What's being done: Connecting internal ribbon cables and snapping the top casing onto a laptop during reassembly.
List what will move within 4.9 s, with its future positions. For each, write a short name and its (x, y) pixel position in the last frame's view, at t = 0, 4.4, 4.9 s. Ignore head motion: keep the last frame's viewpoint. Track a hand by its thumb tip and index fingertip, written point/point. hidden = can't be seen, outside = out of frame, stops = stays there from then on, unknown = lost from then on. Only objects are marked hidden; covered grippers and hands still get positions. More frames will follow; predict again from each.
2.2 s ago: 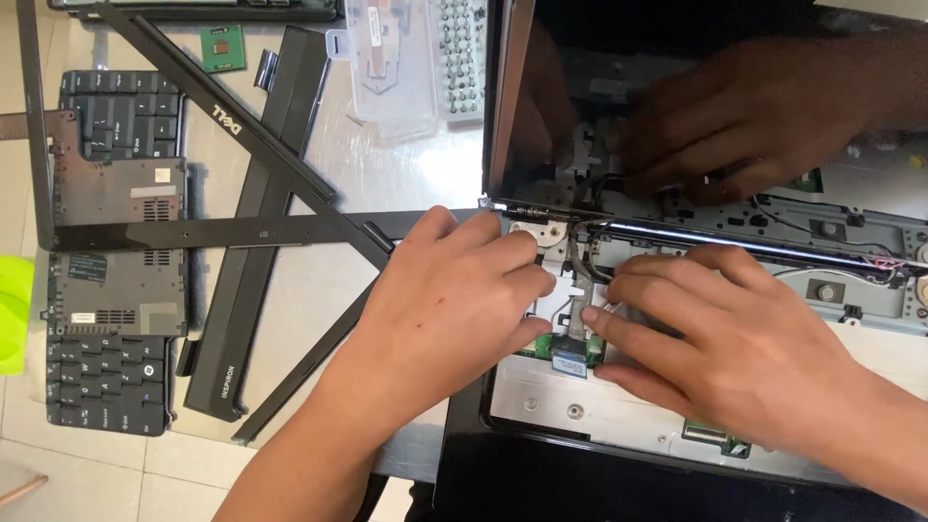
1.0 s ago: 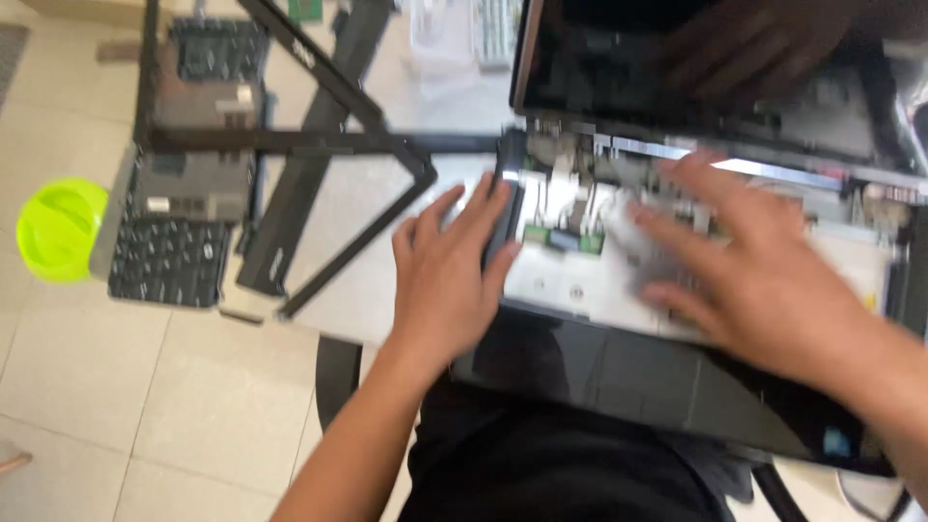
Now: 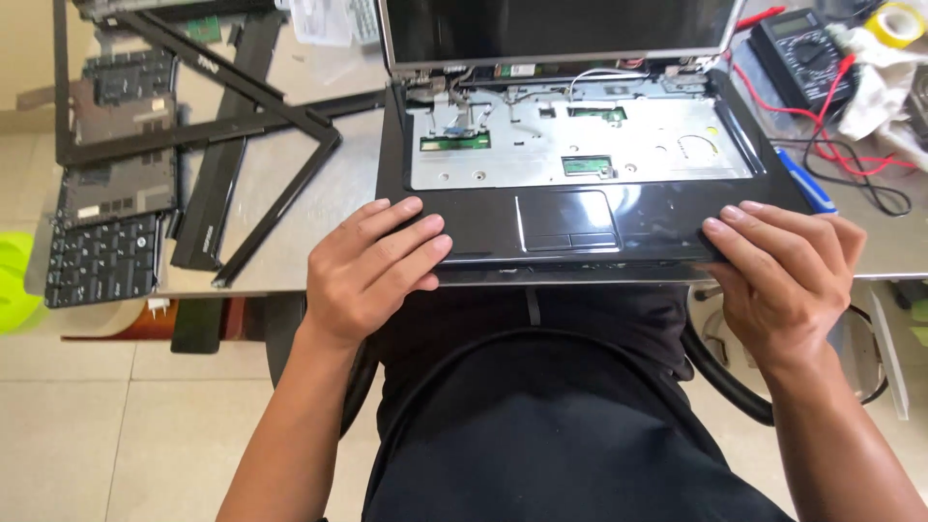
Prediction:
left hand: (437, 280)/(447, 242) outside outside

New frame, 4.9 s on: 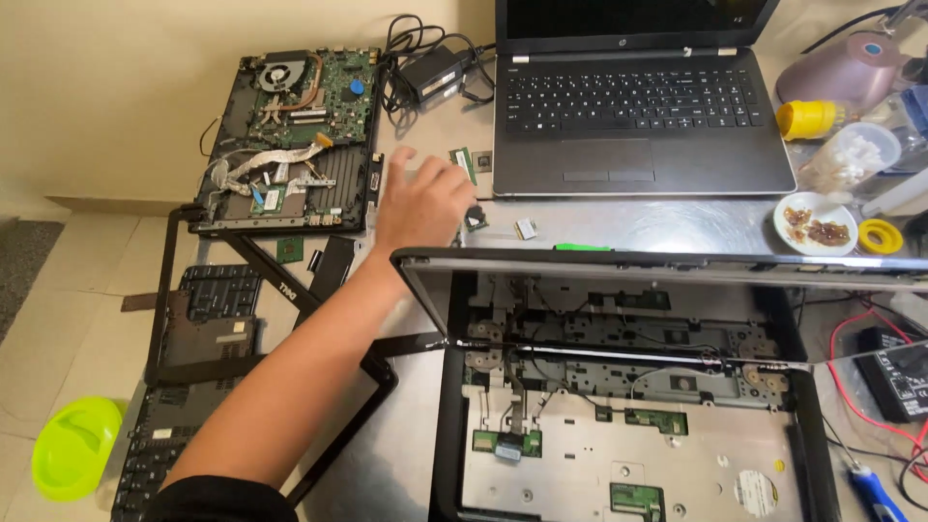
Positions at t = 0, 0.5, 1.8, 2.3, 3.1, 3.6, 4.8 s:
black Dell laptop: (626, 413) (626, 413) (639, 423) (629, 424) (638, 423) (633, 436) (634, 426)
left hand: (470, 196)/(466, 198) outside outside outside outside outside outside

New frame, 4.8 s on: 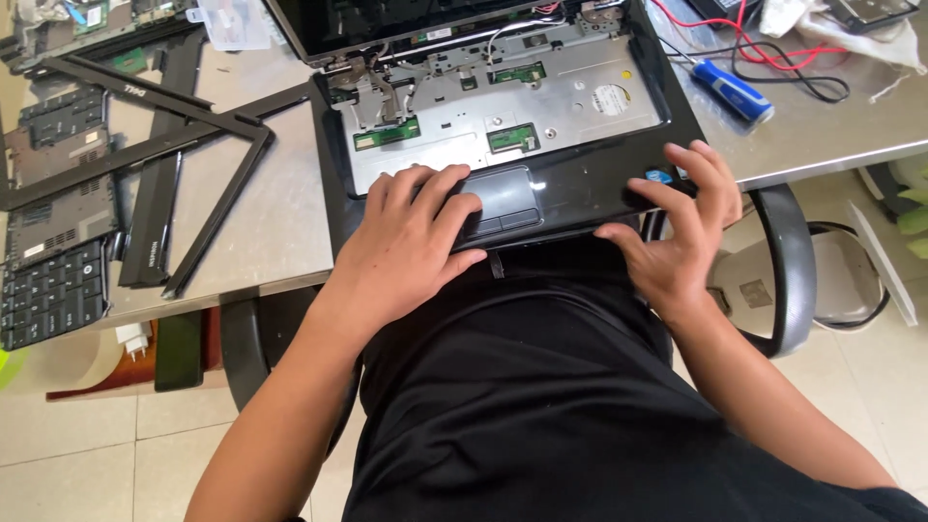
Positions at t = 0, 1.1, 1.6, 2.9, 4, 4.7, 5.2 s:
left hand: (477, 254)/(465, 209) (503, 247)/(493, 186) (550, 251)/(549, 157) (551, 238)/(564, 195) (553, 207)/(550, 243) (540, 204)/(546, 241) (529, 211)/(538, 246)
right hand: (601, 230)/(633, 183) (583, 233)/(624, 201) (578, 226)/(596, 211) (593, 194)/(568, 112) (638, 30)/outside (639, 123)/(649, 58) (636, 114)/(638, 77)

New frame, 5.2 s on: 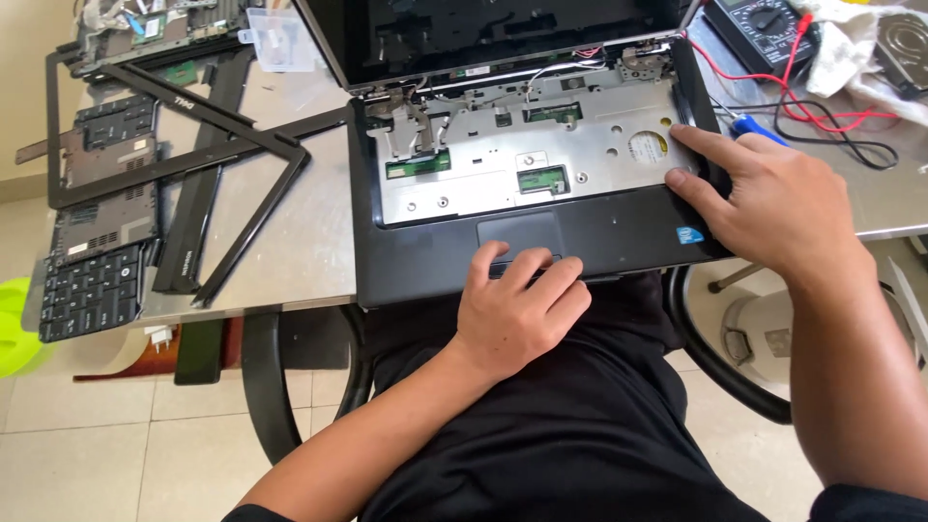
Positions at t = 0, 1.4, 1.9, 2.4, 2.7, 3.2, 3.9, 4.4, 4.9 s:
thin black plastic trim strip: hidden (575, 286) (607, 304) (747, 131) (752, 119) (737, 117) (693, 182) (566, 288) (553, 286)
left hand: (558, 266)/(564, 301) (455, 303)/(378, 238) (453, 299)/(393, 247) (459, 301)/(397, 248) (453, 301)/(392, 245) (454, 300)/(398, 242) (453, 297)/(401, 246) (448, 287)/(388, 261) (450, 288)/(386, 261)
right hand: (675, 171)/(680, 131) (606, 282)/(617, 282) (667, 283)/(661, 294) (750, 198)/(750, 195) (757, 179)/(752, 186) (749, 175)/(746, 174) (753, 211)/(763, 220) (627, 281)/(622, 290) (611, 279)/(607, 285)

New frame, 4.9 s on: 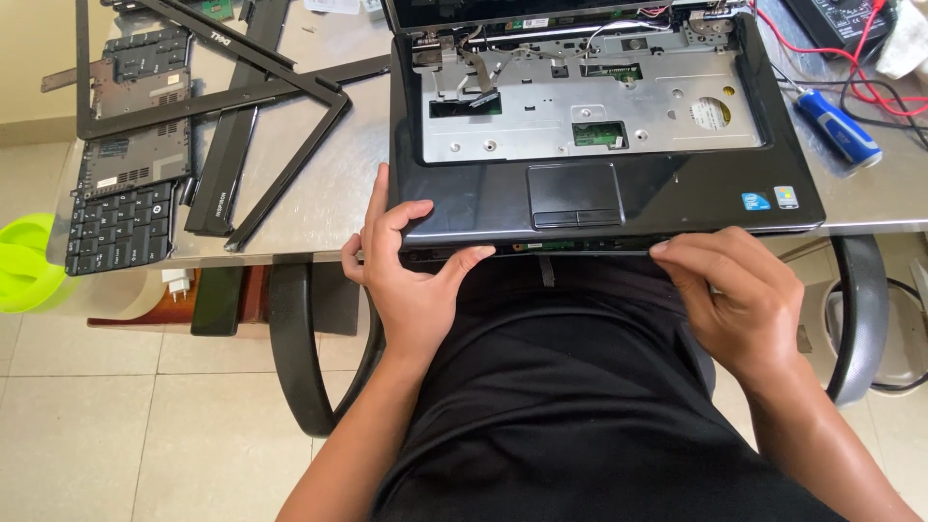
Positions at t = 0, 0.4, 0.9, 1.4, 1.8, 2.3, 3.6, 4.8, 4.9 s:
black Dell laptop: (587, 90) (592, 89) (592, 89) (595, 90) (595, 93) (590, 92) (581, 96) (589, 76) (585, 69)
left hand: (493, 247)/(430, 214) (495, 243)/(432, 212) (496, 243)/(431, 211) (497, 242)/(434, 211) (497, 254)/(438, 222) (499, 260)/(435, 211) (480, 170)/(419, 108) (424, 79)/(421, 76) (414, 70)/(397, 61)
right hand: (661, 248)/(657, 254) (666, 242)/(652, 251) (665, 236)/(640, 245) (645, 236)/(636, 249) (719, 245)/(740, 249) (778, 200)/(830, 161) (763, 85)/(753, 75) (620, 134)/(590, 97) (560, 113)/(536, 83)

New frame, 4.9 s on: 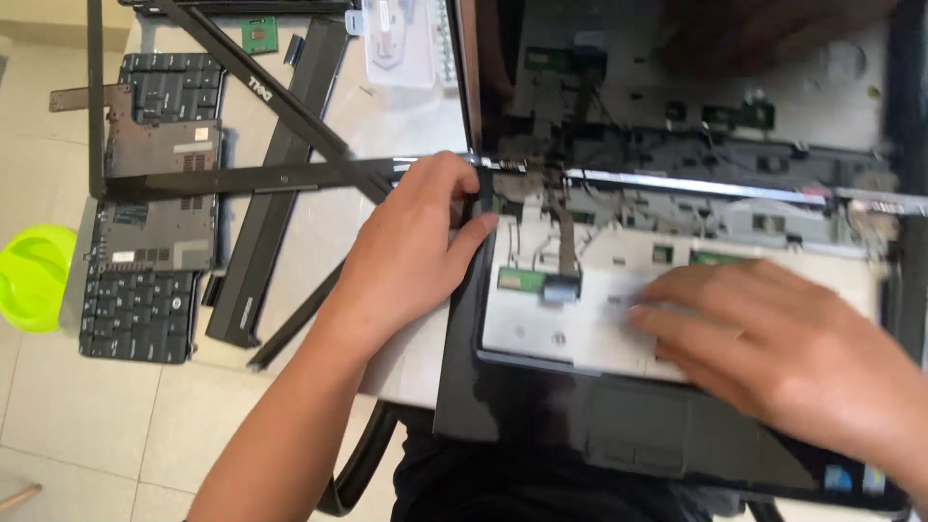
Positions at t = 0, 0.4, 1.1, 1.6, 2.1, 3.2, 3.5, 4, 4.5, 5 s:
ribbon cable with blue tab: (566, 261) (550, 219) (540, 233) (537, 268) (550, 261) (546, 267) (560, 264) (555, 274) (551, 261) (550, 262)
left hand: (486, 217)/(467, 201) (481, 201)/(463, 193) (513, 231)/(515, 232) (521, 267)/(499, 275) (503, 256)/(491, 277) (528, 236)/(493, 275) (541, 243)/(518, 283) (564, 305)/(507, 284) (539, 287)/(478, 262) (487, 240)/(469, 182)
right hand: (654, 354)/(634, 312) (582, 270)/(550, 261) (556, 263)/(539, 257) (540, 283)/(535, 272) (569, 289)/(550, 252) (563, 267)/(564, 253) (595, 243)/(563, 221) (564, 278)/(563, 255) (549, 287)/(566, 275) (555, 281)/(555, 276)

